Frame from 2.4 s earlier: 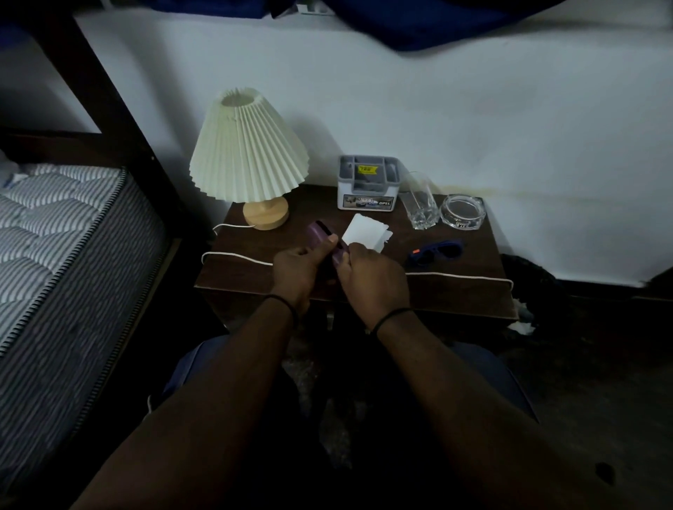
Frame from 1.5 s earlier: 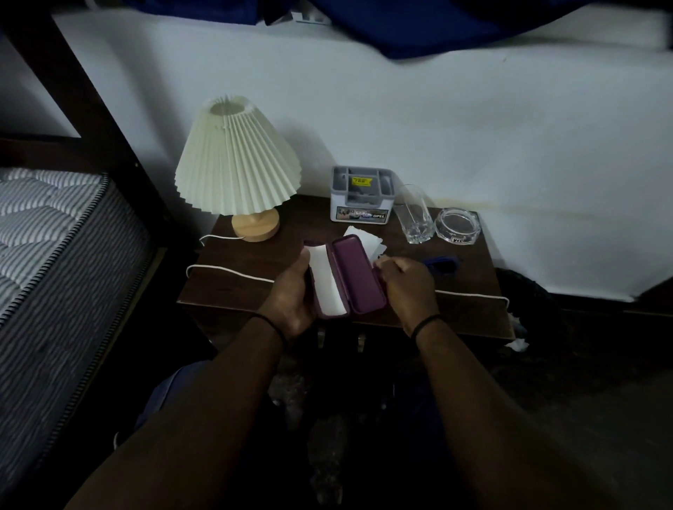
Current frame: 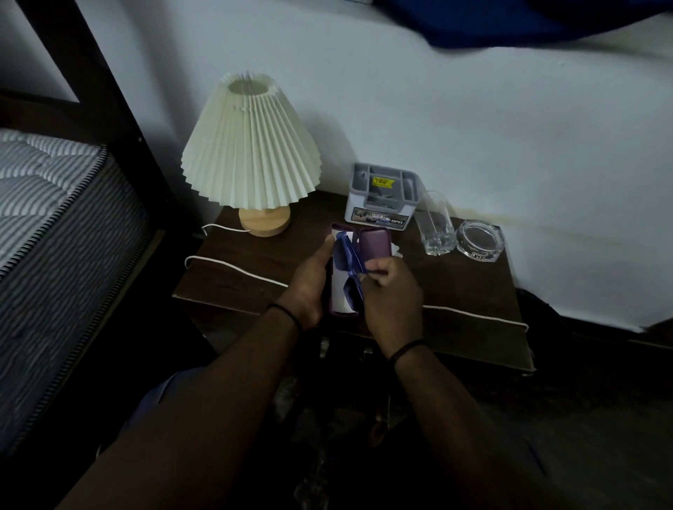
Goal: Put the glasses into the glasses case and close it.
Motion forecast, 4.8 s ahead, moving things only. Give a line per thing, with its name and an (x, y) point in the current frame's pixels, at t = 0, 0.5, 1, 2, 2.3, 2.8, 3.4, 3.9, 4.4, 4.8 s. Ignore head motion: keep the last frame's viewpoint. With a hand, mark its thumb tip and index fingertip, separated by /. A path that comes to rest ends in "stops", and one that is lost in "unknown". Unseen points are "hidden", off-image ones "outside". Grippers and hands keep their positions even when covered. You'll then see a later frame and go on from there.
purple glasses case: (357, 263) (360, 266) (359, 267) (360, 263) (358, 265) (348, 263) (342, 263) (320, 232) (323, 209) (323, 206)
left hand: (335, 239)/(361, 253) (338, 241)/(368, 255) (335, 243)/(360, 255) (335, 243)/(364, 255) (328, 240)/(361, 248) (316, 232)/(360, 242) (337, 246)/(348, 256) (300, 238)/(310, 248) (298, 231)/(310, 224) (306, 232)/(320, 222)
right hand: (365, 275)/(366, 265) (369, 269)/(367, 273) (364, 256)/(362, 262) (359, 262)/(365, 265) (394, 242)/(394, 242) (374, 249)/(372, 240) (343, 269)/(349, 276) (321, 248)/(332, 241) (320, 222)/(324, 235) (320, 217)/(328, 229)

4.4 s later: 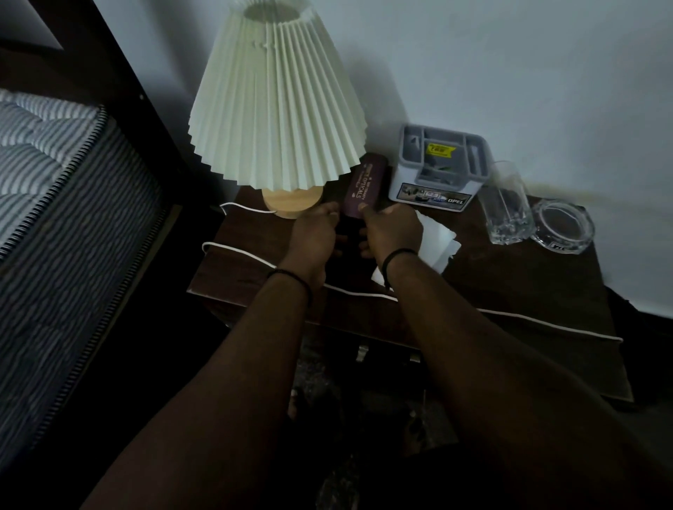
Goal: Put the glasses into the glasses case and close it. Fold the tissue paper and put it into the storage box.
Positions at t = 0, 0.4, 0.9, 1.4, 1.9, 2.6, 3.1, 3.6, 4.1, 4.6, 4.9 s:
white tissue paper: (429, 249) (429, 249) (429, 249) (429, 249) (429, 249) (439, 249) (420, 237) (412, 255) stops
white tissue paper: (426, 245) (426, 245) (426, 245) (426, 245) (426, 245) (436, 249) (419, 237) (411, 254) stops
left hand: (334, 214)/(350, 207) (345, 216)/(364, 205) (345, 215)/(354, 198) (354, 226)/(351, 239) (396, 267)/(390, 271) (402, 264)/(402, 269) (393, 245)/(397, 254) (379, 235)/(385, 239) (383, 231)/(393, 236) (391, 238)/(390, 240) (391, 239)/(393, 240)
right hand: (359, 202)/(364, 218) (359, 196)/(369, 210) (361, 194)/(365, 209) (433, 235)/(428, 248) (439, 268)/(434, 271) (426, 256)/(439, 254) (420, 260)/(426, 249) (416, 265)/(417, 265) (421, 259)/(417, 255) (446, 248)/(445, 243) (420, 261)/(433, 254)

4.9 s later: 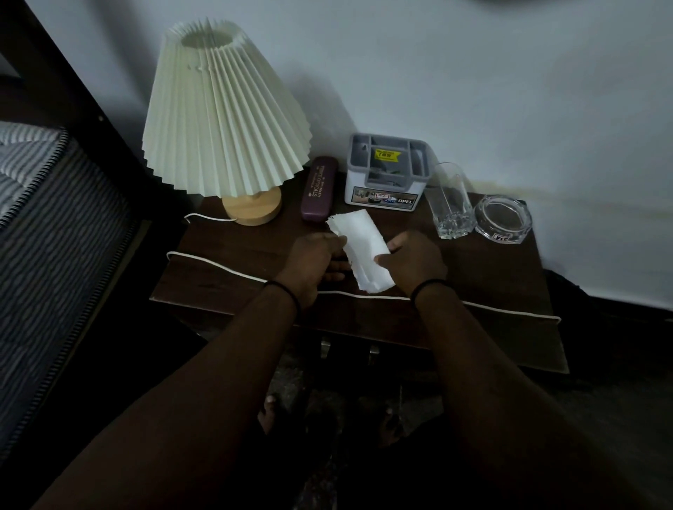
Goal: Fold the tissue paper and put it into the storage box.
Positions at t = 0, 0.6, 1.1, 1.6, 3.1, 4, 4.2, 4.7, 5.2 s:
white tissue paper: (360, 250) (357, 245) (349, 245) (327, 243) (357, 236) (384, 154) (379, 114) (357, 133) (368, 130)
white tissue paper: (363, 249) (363, 242) (366, 243) (382, 249) hidden (386, 249) stops
left hand: (343, 239)/(347, 239) (344, 240)/(342, 240) (336, 239)/(335, 241) (312, 229)/(308, 225) (331, 225)/(325, 224) (327, 226)/(329, 228) (325, 222)/(327, 224) (323, 219)/(326, 221) (320, 218)/(324, 220)
right hand: (374, 258)/(386, 251) (383, 239)/(386, 244) (391, 234)/(392, 239) (401, 245)/(405, 244) (384, 226)/(383, 223) (424, 144)/(416, 129) (411, 82)/(402, 80) (375, 99)/(377, 104) (389, 88)/(392, 85)

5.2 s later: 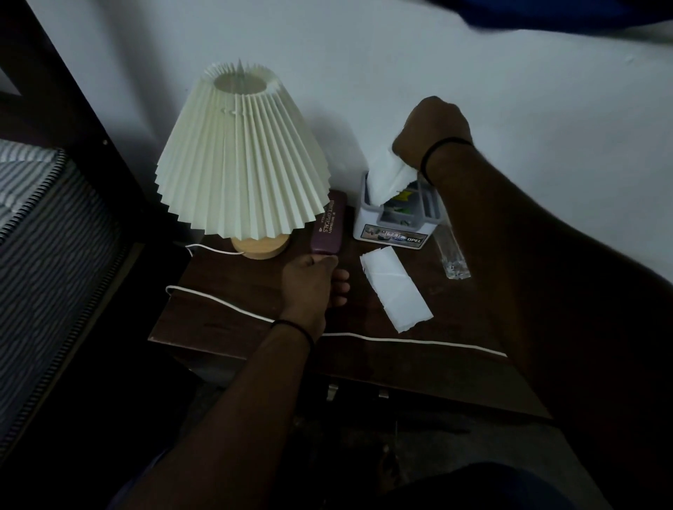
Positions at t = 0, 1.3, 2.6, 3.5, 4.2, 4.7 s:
white tissue paper: (388, 175) (376, 184) (389, 172) stops
white tissue paper: (396, 288) (396, 288) (404, 267) (454, 184) (439, 194) (440, 195)
left hand: (335, 258)/(338, 260) (336, 259)/(339, 262) (345, 266)/(348, 273) (341, 263)/(344, 269) stops
right hand: (410, 135)/(412, 132) (385, 154)/(390, 148) (417, 279)/(419, 270) (468, 162)/(485, 154) (446, 179)/(459, 170) (436, 167)/(454, 178)

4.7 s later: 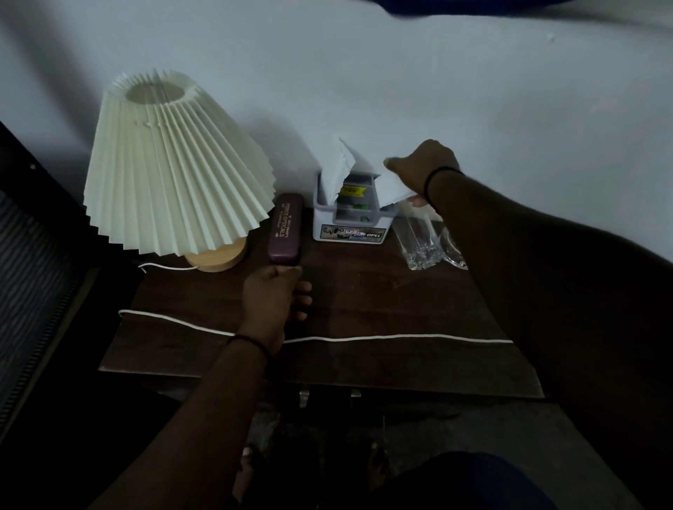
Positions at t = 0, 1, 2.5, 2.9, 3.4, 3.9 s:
white tissue paper: (392, 187) (400, 197) (395, 193) (349, 219) (329, 267) (362, 269)
left hand: (298, 267)/(302, 272) (305, 272)/(308, 279) (303, 271)/(306, 275) (300, 230)/(336, 245) (321, 259)/(323, 255) (326, 259)/(331, 273)
right hand: (384, 160)/(405, 169) (420, 207)/(415, 222) (407, 170)/(411, 184) (354, 238)/(361, 259) (345, 263)/(358, 256) (371, 262)/(377, 262)

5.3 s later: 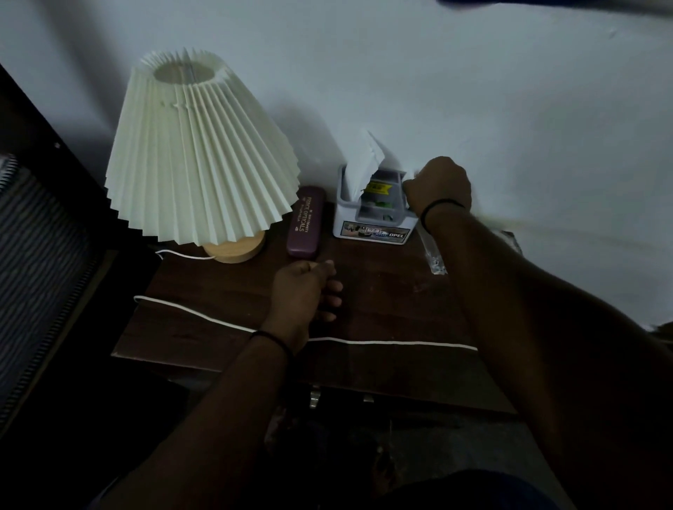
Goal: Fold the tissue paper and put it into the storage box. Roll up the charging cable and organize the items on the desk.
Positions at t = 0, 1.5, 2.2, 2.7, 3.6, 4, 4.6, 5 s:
white tissue paper: (408, 181) (417, 201) stops
white charging cable: (345, 343) (345, 343) (345, 343) (354, 341) (352, 313) (356, 327) (419, 274) (432, 346)
left hand: (331, 261)/(336, 272) (298, 332)/(297, 325) (281, 308)/(282, 307) (307, 323)/(300, 319) (309, 320)/(307, 316) (318, 331)/(314, 324) (313, 332)/(308, 348) (386, 394)/(390, 427)
right hand: (413, 180)/(423, 181) (490, 354)/(480, 351) (442, 330)/(437, 329) (360, 353)/(360, 335) (401, 330)/(394, 320) (389, 345)/(394, 292) (548, 352)/(554, 316) (497, 402)/(462, 386)

